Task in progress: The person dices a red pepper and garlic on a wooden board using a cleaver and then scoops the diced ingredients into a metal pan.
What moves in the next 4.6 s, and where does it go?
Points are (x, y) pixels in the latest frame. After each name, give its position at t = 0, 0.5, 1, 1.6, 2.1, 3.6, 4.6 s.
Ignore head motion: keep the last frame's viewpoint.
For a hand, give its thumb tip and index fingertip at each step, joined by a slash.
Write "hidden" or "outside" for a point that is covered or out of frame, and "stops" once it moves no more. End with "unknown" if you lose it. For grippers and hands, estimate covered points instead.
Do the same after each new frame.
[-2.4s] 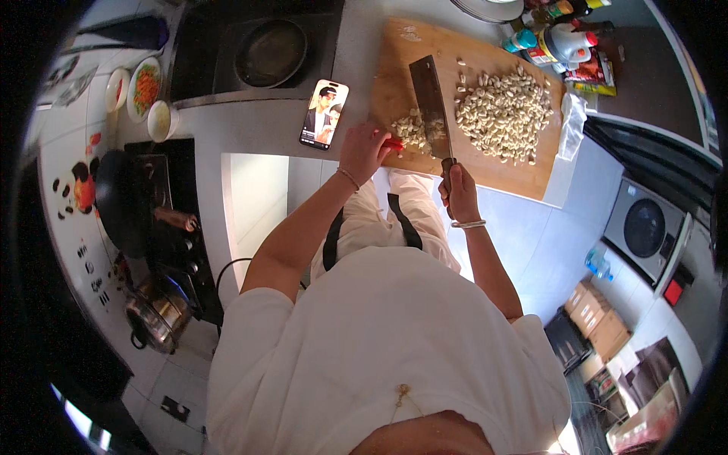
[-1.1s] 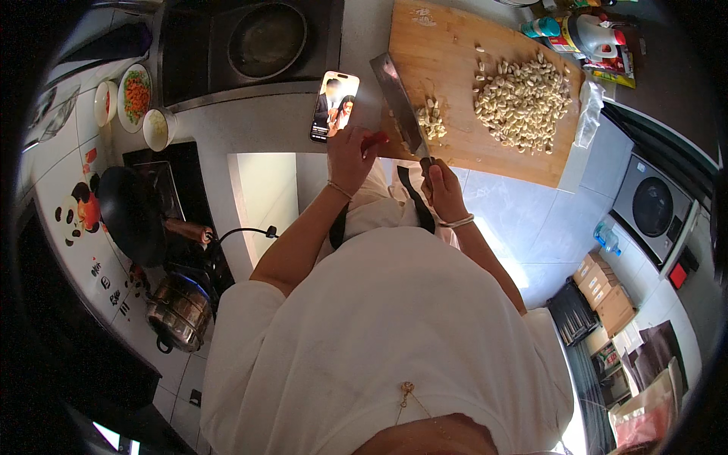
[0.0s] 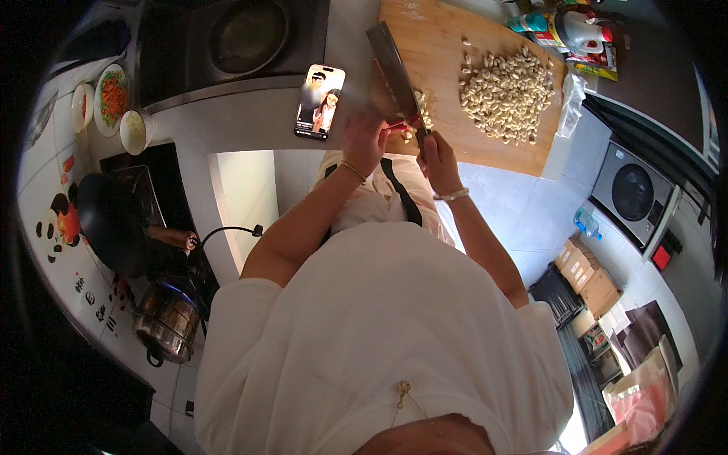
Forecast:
steel cleaver: (398, 85) (394, 88) (392, 91) (392, 82) (395, 89) (411, 102) (393, 88)
right hand: (427, 135)/(423, 150) (421, 143)/(417, 152) (419, 146)/(417, 157) (420, 140)/(417, 152) (424, 146)/(417, 158) (438, 158)/(431, 173) (421, 150)/(416, 160)

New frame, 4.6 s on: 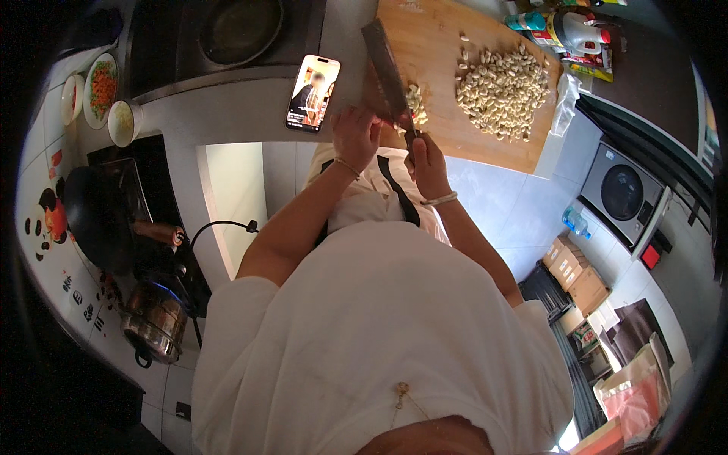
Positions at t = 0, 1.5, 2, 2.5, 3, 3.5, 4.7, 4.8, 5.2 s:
steel cleaver: (390, 80) (390, 94) (389, 87) (384, 95) (382, 86) (389, 90) (413, 91) (416, 93) (409, 92)
red pepper: (380, 122) (378, 122) (373, 124) (373, 124) (374, 125) (373, 126) (394, 117) stops
right hand: (417, 143)/(411, 153) (419, 150)/(413, 164) (416, 145)/(409, 161) (414, 153)/(409, 167) (405, 142)/(401, 155) (412, 149)/(405, 163) (444, 147)/(438, 158) (441, 145)/(436, 154) (441, 151)/(434, 163)

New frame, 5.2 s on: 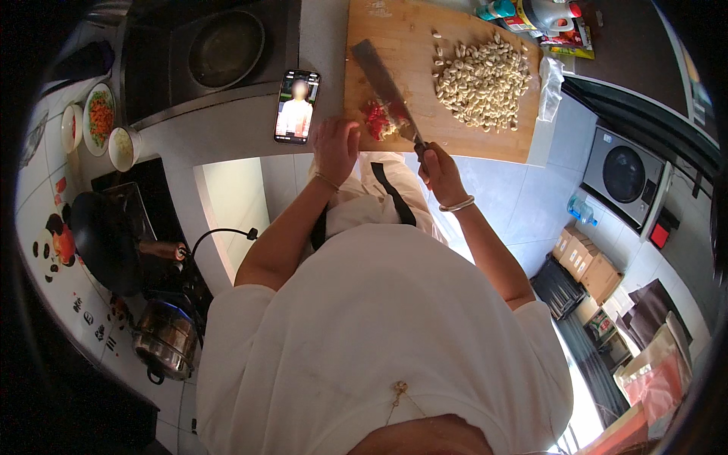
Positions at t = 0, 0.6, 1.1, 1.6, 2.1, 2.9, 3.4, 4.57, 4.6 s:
steel cleaver: (388, 94) (385, 98) (392, 92) (384, 91) (385, 81) (387, 89) (406, 95) (435, 96) (432, 95)
left hand: (357, 132)/(355, 125) (360, 129)/(356, 124) (350, 128)/(348, 124) (354, 125)/(351, 121) (353, 125)/(349, 122) (352, 124)/(349, 120) (346, 127)/(350, 122) (391, 139)/(405, 118) (389, 135)/(401, 114)
right hand: (425, 148)/(421, 162) (420, 148)/(418, 159) (428, 140)/(424, 153) (424, 136)/(424, 148) (428, 125)/(424, 139) (424, 138)/(423, 152) (438, 146)/(429, 160) (458, 152)/(444, 160) (455, 151)/(441, 159)

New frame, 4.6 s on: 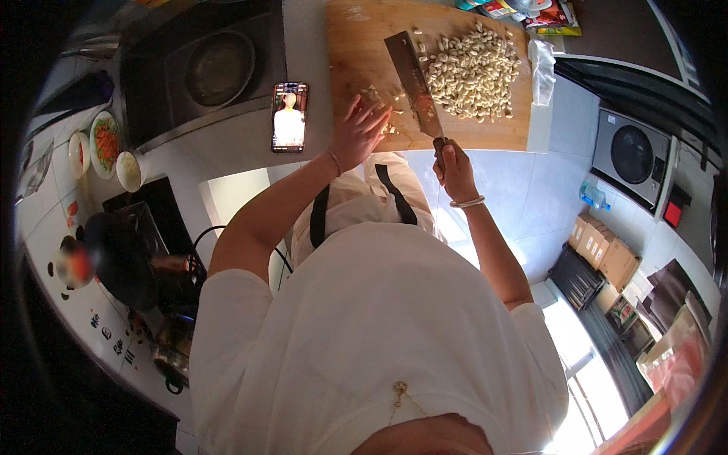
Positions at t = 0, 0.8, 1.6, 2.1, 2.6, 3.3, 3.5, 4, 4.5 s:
steel cleaver: (417, 91) (381, 103) (376, 101) (364, 102) (398, 92) (372, 77) (374, 77) (366, 73) (334, 124)
left hand: (382, 136)/(391, 114) (350, 122)/(348, 119) (343, 130)/(339, 130) (345, 129)/(343, 125) (341, 132)/(340, 131) (345, 180)/(344, 178) (355, 176)/(355, 175) (297, 259)/(296, 254) (288, 349)/(291, 336)
right hand: (446, 144)/(435, 154) (410, 152)/(406, 166) (407, 156)/(399, 170) (395, 152)/(394, 165) (436, 142)/(418, 159) (422, 97)/(421, 109) (415, 89)/(420, 94) (417, 83)/(407, 77) (394, 118)/(396, 119)

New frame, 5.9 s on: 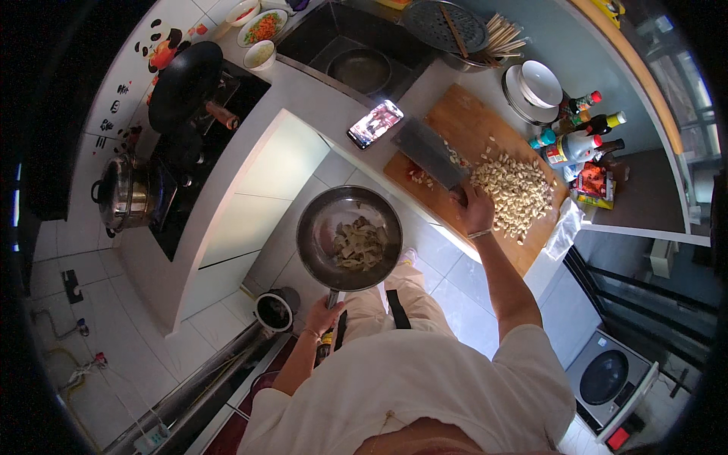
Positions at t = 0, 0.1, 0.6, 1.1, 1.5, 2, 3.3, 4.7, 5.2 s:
steel pan with handle: (349, 238) (354, 234) (362, 231) (360, 245) (366, 237) (366, 235) (374, 227) (358, 231) (309, 172)
left hand: (343, 302)/(337, 306) (346, 299)/(340, 304) (346, 295)/(340, 298) (344, 307)/(335, 310) (341, 294)/(333, 294) (331, 283)/(322, 279) (336, 266)/(324, 264) (318, 269)/(307, 265) (292, 241)/(286, 247)
right hand: (454, 198)/(465, 182) (454, 201)/(466, 183) (491, 109)/(504, 100) (468, 114)/(480, 113) (458, 207)/(469, 195) (455, 211)/(463, 203) (467, 190)/(473, 190) (455, 189)/(464, 188) (461, 184)/(469, 184)

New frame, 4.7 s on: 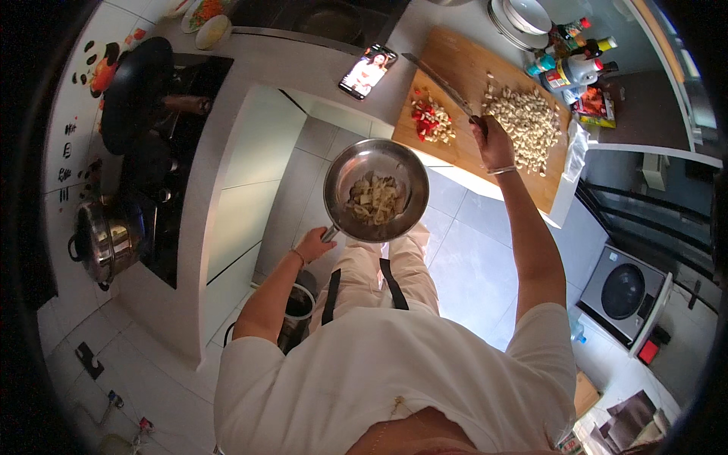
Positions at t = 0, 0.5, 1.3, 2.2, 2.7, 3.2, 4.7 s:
steel cleaver: (446, 90) (461, 96) (452, 111) (472, 139) (461, 150) (446, 146) (360, 71)
small heap of chopped garlic: (439, 123) (439, 123) (439, 123) (439, 123) (451, 126) hidden (303, 40)
steel pan with handle: (375, 191) (315, 136) (285, 52) stops
left hand: (338, 243)/(324, 243) (308, 222)/(301, 230) (280, 100)/(286, 119) (432, 109)/(429, 93) (445, 120)/(440, 103) (450, 121)/(447, 102) (305, 48)/(305, 37)
right hand: (473, 125)/(480, 124) (477, 120)/(483, 119) (487, 131)/(490, 129) (498, 174)/(487, 184) (483, 181)/(470, 190) (459, 175)/(441, 184) (367, 78)/(354, 97)

